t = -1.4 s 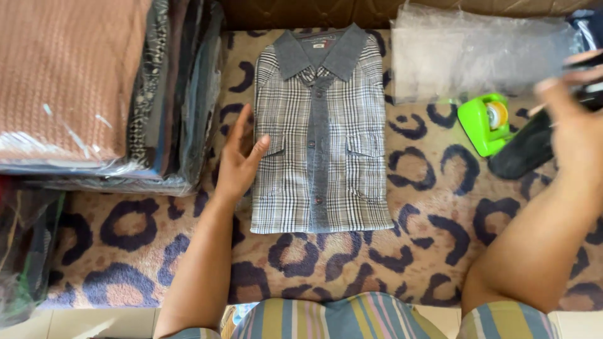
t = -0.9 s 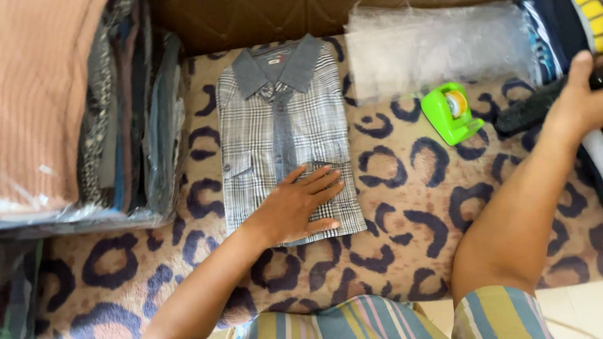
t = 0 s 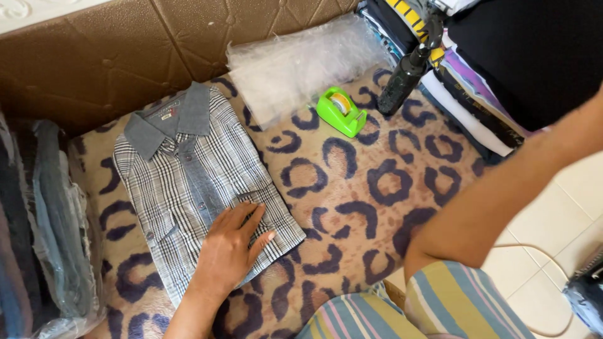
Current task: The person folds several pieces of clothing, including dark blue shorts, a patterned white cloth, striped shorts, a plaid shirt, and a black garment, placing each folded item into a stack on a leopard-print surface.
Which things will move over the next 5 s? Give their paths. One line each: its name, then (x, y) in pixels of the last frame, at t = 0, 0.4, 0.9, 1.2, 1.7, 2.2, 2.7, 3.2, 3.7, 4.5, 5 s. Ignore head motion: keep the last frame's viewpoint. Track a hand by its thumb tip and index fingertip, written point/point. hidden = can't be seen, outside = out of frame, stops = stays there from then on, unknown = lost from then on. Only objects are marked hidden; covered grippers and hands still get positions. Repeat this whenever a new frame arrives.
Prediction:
folded black garment: (532, 57) (532, 57) (579, 35) outside (585, 86) (439, 232) (196, 184) (207, 197) (220, 186) (213, 190) (201, 191)
left hand: (274, 236)/(262, 207) (285, 234)/(274, 201) (460, 111)/(445, 111) (543, 21)/(524, 50) (542, 108)/(514, 82) (408, 296)/(396, 284) (167, 294)/(122, 257) (228, 277)/(209, 252) (158, 259)/(139, 249) (117, 169)/(98, 155) (163, 236)/(109, 220)
right hand: outside (592, 100)/(568, 103) outside/(601, 51) outside/(579, 53) outside (482, 204)/(471, 199) (265, 56)/(258, 50) (211, 115)/(210, 121) (223, 102)/(225, 104) (226, 114)/(225, 114) (249, 148)/(250, 124)

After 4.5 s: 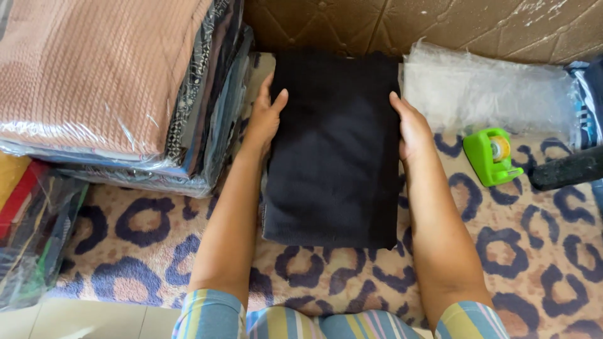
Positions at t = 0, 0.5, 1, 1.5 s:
left hand: (287, 88)/(275, 70) (296, 159)/(263, 122) (285, 205)/(276, 172) (309, 238)/(273, 187)
right hand: (392, 93)/(384, 92) (401, 131)/(406, 113) (388, 201)/(414, 162) (360, 244)/(347, 218)

